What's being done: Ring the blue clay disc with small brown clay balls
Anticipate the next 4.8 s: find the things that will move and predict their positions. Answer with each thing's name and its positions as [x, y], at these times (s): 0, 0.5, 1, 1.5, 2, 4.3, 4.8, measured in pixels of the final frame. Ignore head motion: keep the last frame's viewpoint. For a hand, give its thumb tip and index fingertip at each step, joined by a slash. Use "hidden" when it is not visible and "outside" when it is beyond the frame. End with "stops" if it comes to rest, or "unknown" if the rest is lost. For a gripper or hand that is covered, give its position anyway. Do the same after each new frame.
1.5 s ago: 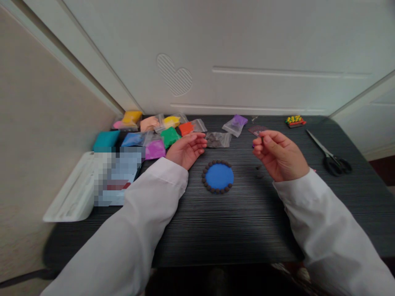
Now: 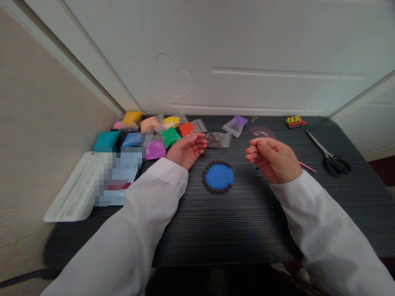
small brown clay ball: hidden [258, 151] [255, 146] [250, 139] [241, 125] hidden hidden
left hand: [197, 138]/[204, 136] [197, 137]/[203, 135] [191, 133]/[202, 134] [184, 86]/[226, 75] [201, 63]/[259, 27] unknown
right hand: [258, 143]/[252, 143] [260, 146]/[256, 150] [249, 151]/[249, 150] [221, 134]/[213, 127] unknown

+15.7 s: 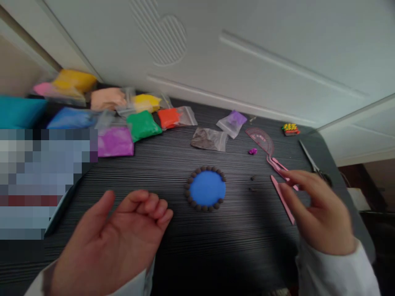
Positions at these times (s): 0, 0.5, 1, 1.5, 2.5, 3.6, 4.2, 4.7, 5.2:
small brown clay ball: [252, 178] [256, 184] [267, 173] [282, 158] hidden [271, 156] [283, 151] [279, 149] [287, 146]
left hand: [113, 196]/[136, 196] [126, 185]/[149, 188] [179, 133]/[184, 132] [177, 131]/[178, 127] [176, 130]/[178, 131] stops
right hand: [285, 193]/[283, 174] [259, 195]/[252, 192] [281, 159]/[278, 147] [296, 151]/[284, 159] [282, 155]/[276, 149] [279, 164]/[278, 151] [297, 152]/[288, 148] [290, 157]/[286, 148] [296, 153]/[293, 146]

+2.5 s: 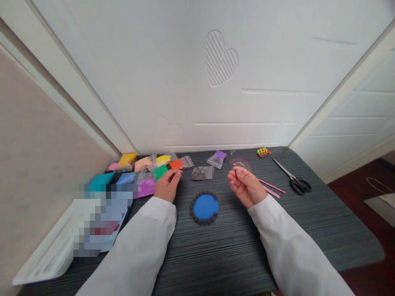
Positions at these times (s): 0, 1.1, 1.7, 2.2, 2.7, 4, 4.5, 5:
small brown clay ball: hidden [233, 174] [240, 169] [238, 169] [243, 166] [227, 180] [224, 188] hidden
left hand: [180, 172]/[182, 173] [180, 173]/[182, 174] [180, 173]/[183, 174] [181, 173]/[183, 174] [181, 173]/[183, 174] [193, 181]/[197, 173] [198, 182]/[199, 175] [197, 179]/[198, 176]
right hand: [238, 172]/[236, 169] [235, 177]/[235, 170] [244, 168]/[240, 167] [241, 172]/[240, 167] [246, 168]/[244, 165] [229, 184]/[225, 179] [227, 189]/[223, 187] [225, 190]/[222, 186]

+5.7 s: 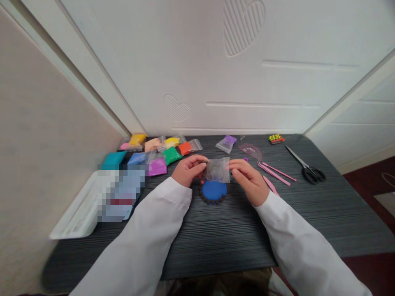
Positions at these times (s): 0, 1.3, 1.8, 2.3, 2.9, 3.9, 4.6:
clear bag of brown clay: [216, 170] [217, 177] [218, 177] [204, 159] [205, 159] [208, 160] [214, 158]
small pinch of brown clay: hidden hidden hidden [249, 159] [239, 163] [235, 167] [223, 174]
left hand: [208, 166]/[207, 163] [217, 177]/[215, 176] [218, 176]/[216, 174] [199, 157]/[195, 155] [202, 162]/[204, 157] [205, 166]/[207, 158] [220, 177]/[222, 172]
right hand: [234, 173]/[226, 171] [224, 183]/[217, 171] [224, 183]/[219, 175] [252, 160]/[249, 159] [242, 164]/[240, 159] [236, 166]/[234, 166] [223, 175]/[222, 175]

